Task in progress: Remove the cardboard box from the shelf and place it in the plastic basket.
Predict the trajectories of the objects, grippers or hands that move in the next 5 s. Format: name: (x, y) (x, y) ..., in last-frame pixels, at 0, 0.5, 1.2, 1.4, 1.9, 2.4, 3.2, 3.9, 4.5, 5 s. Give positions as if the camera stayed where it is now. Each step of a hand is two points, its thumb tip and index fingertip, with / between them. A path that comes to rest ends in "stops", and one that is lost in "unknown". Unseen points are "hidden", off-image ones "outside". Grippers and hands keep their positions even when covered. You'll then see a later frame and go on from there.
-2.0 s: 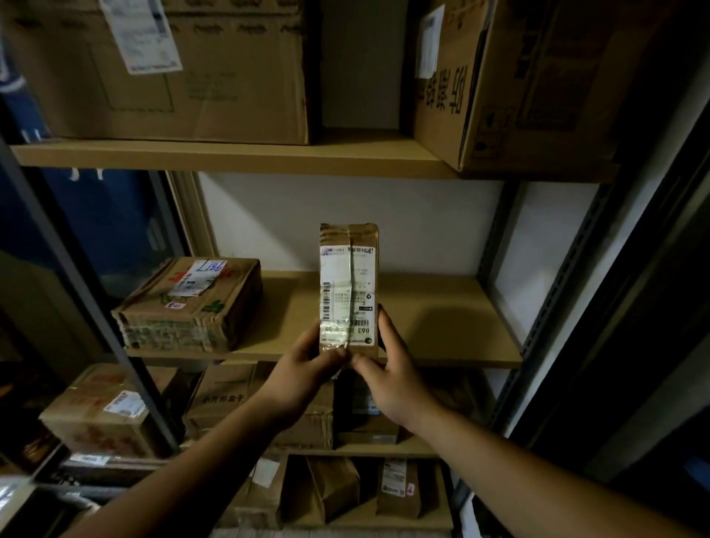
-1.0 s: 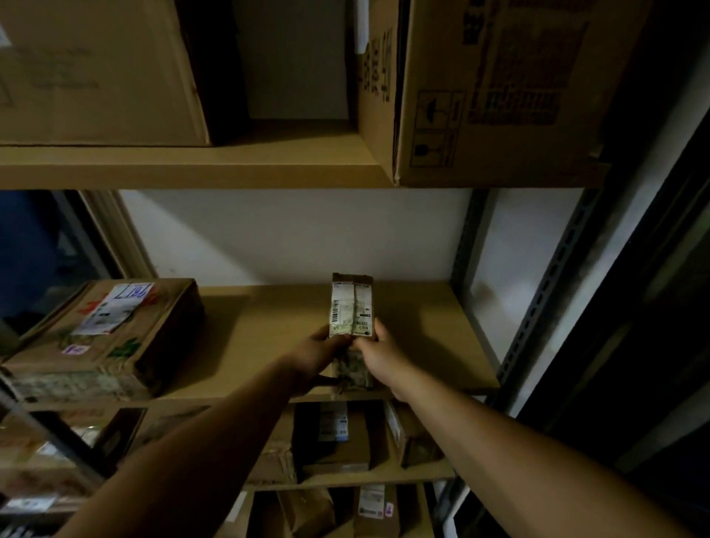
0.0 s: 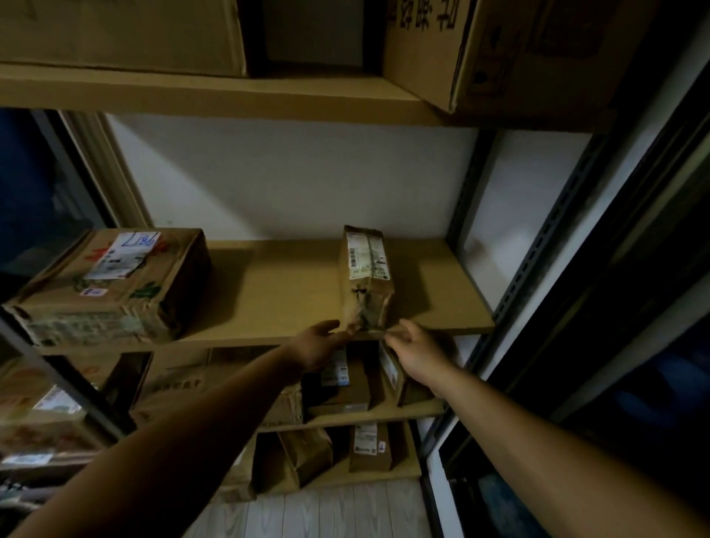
cardboard box with red-stamped white label: (402, 375) (402, 375) (409, 395) (410, 404) (417, 410) (419, 417) (398, 406) (403, 416) (401, 417) (399, 403)
left hand: (353, 330)/(340, 323) (396, 382)/(395, 378) (405, 376)/(403, 369) (400, 388)/(402, 374) (406, 399)/(405, 378) (391, 400)/(396, 387) (392, 407)/(364, 369) (380, 421)/(372, 386) (378, 419)/(368, 386) (379, 423)/(364, 384)
right hand: (385, 330)/(397, 318) (434, 378)/(439, 359) (422, 374)/(429, 359) (421, 382)/(433, 367) (424, 393)/(435, 381) (418, 412)/(436, 391) (409, 402)/(425, 380) (421, 410)/(416, 394) (416, 405)/(416, 393) (407, 404)/(413, 389)

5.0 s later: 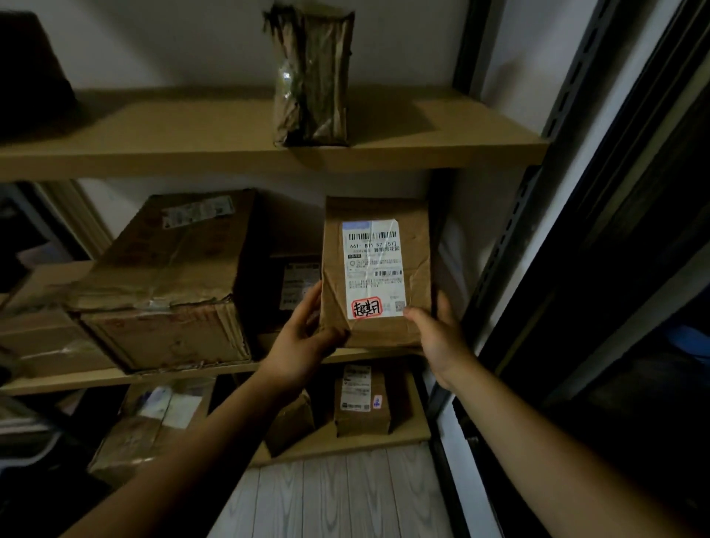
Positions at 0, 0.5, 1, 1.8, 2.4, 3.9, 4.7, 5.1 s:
cardboard box with red-stamped white label: (377, 272) (333, 314) (180, 292) hidden outside outside outside outside
left hand: (351, 327)/(328, 275) (218, 406)/(220, 293) unknown
right hand: (400, 307)/(407, 284) (335, 334)/(368, 308) unknown

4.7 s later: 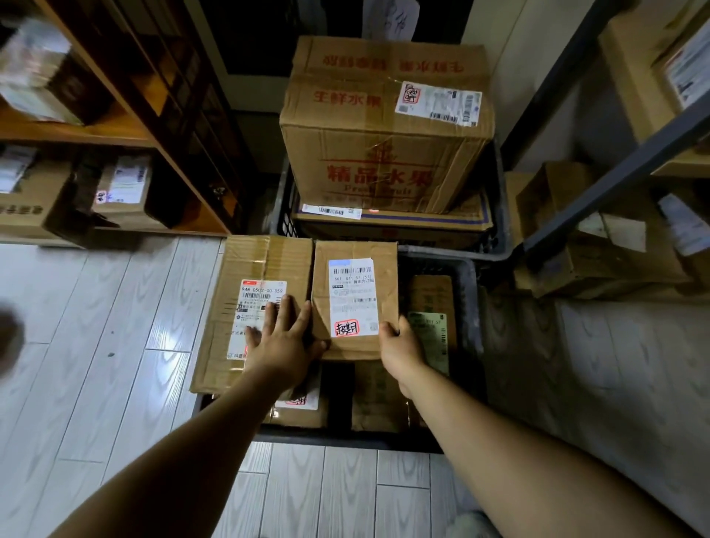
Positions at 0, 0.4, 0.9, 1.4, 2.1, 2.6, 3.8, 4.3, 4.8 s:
left hand: (326, 337)/(305, 295) (346, 344)/(308, 284) unknown
right hand: (384, 322)/(393, 310) (430, 313)/(443, 299) unknown

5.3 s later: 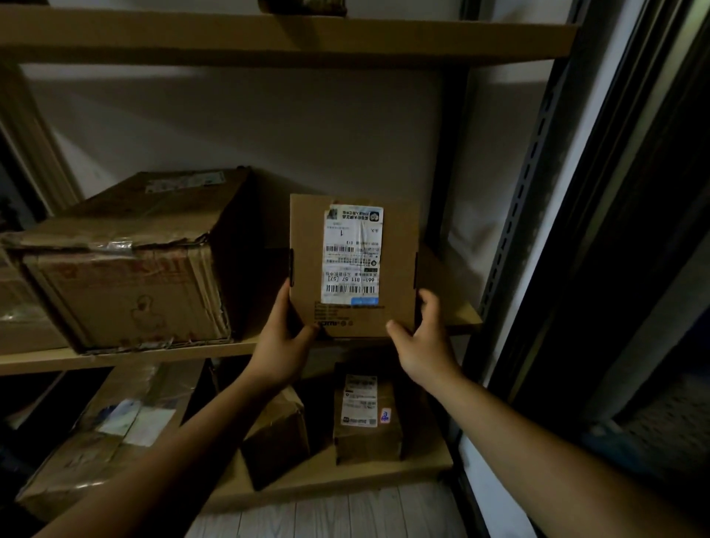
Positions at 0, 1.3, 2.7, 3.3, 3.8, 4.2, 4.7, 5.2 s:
flat cardboard box with blue-marked white label: (354, 266) (376, 269) stops
large cardboard box with red lettering: (144, 260) (144, 260) (185, 243) (174, 253) (162, 271) (142, 294) (125, 246) (171, 240)
left hand: (320, 322)/(297, 273) (267, 234)/(249, 175) (96, 283)/(79, 248) (86, 325)/(64, 286) (54, 360)/(50, 313) outside outside (53, 256)/(69, 229)
right hand: (389, 319)/(414, 287) (298, 229)/(318, 208) (229, 267)/(266, 251) (211, 305)/(254, 278) (206, 339)/(272, 290) (163, 427)/(274, 346) (157, 311)/(266, 267) (194, 232)/(249, 211)

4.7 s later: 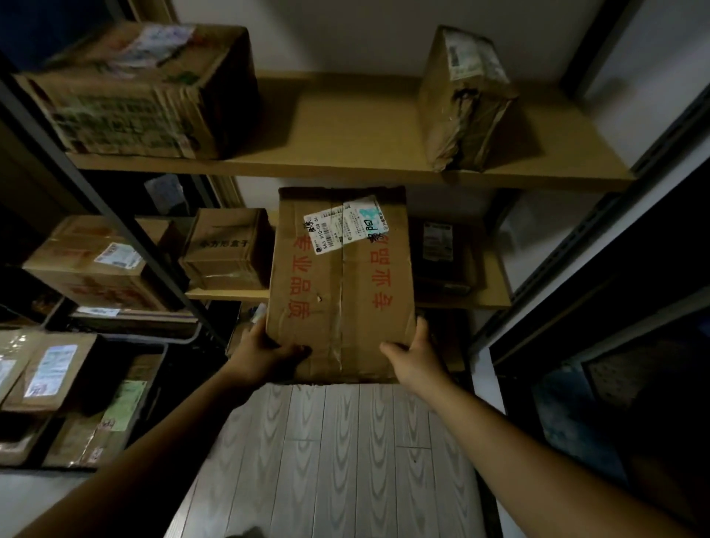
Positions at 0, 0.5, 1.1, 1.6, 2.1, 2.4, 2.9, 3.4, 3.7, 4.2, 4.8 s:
large cardboard box with red lettering: (341, 284) (338, 252) (358, 248) stops
small square cardboard box with black lettering: (226, 250) (226, 250) (226, 250) (228, 248) (214, 271) (195, 281) (193, 289) (191, 291) (200, 280) (198, 276) (174, 297)
left hand: (313, 353)/(295, 311) (293, 273)/(281, 243) (251, 245)/(244, 229) (205, 256)/(198, 255) (173, 274)/(170, 269) (141, 294)/(146, 260) (123, 285)/(132, 270) (122, 295)/(132, 271) (125, 284)/(135, 292) (110, 271)/(117, 276) (105, 270)/(107, 231)
right hand: (383, 339)/(414, 309) (364, 268)/(389, 250) (311, 246)/(320, 227) (228, 265)/(260, 249) (222, 286)/(248, 263) (207, 279)/(237, 256) (202, 272)/(232, 260) (193, 282)/(234, 264) (191, 280)/(232, 263) (200, 258)/(241, 251) (171, 259)/(225, 246)

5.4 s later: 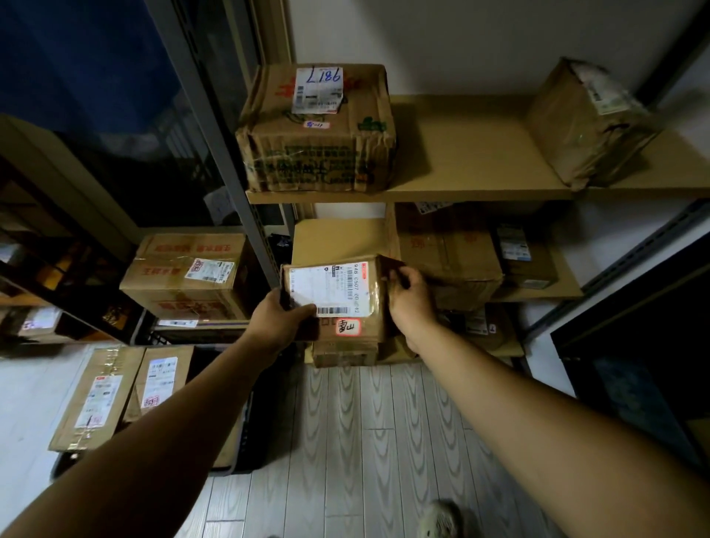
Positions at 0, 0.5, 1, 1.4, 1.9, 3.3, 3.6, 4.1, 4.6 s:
small square cardboard box with black lettering: (336, 300) (337, 278) (339, 255) stops
worn cardboard box with pale split label: (346, 354) (346, 354) (346, 354) (346, 354) (343, 338) (345, 350) (346, 350) (346, 342) (348, 339)
left hand: (313, 309)/(301, 295) (299, 292)/(283, 266) (317, 272)/(322, 252) (314, 305)/(298, 279) (328, 349)/(314, 337) (325, 383)/(314, 364) (325, 381)/(317, 366) (329, 348)/(328, 339) (339, 345)/(326, 327)
right hand: (393, 270)/(393, 266) (365, 281)/(376, 265) (359, 262)/(379, 246) (359, 300)/(379, 276) (364, 346)/(375, 335) (368, 380)/(383, 358) (370, 380)/(384, 358) (372, 347)/(376, 335) (372, 342)/(375, 331)

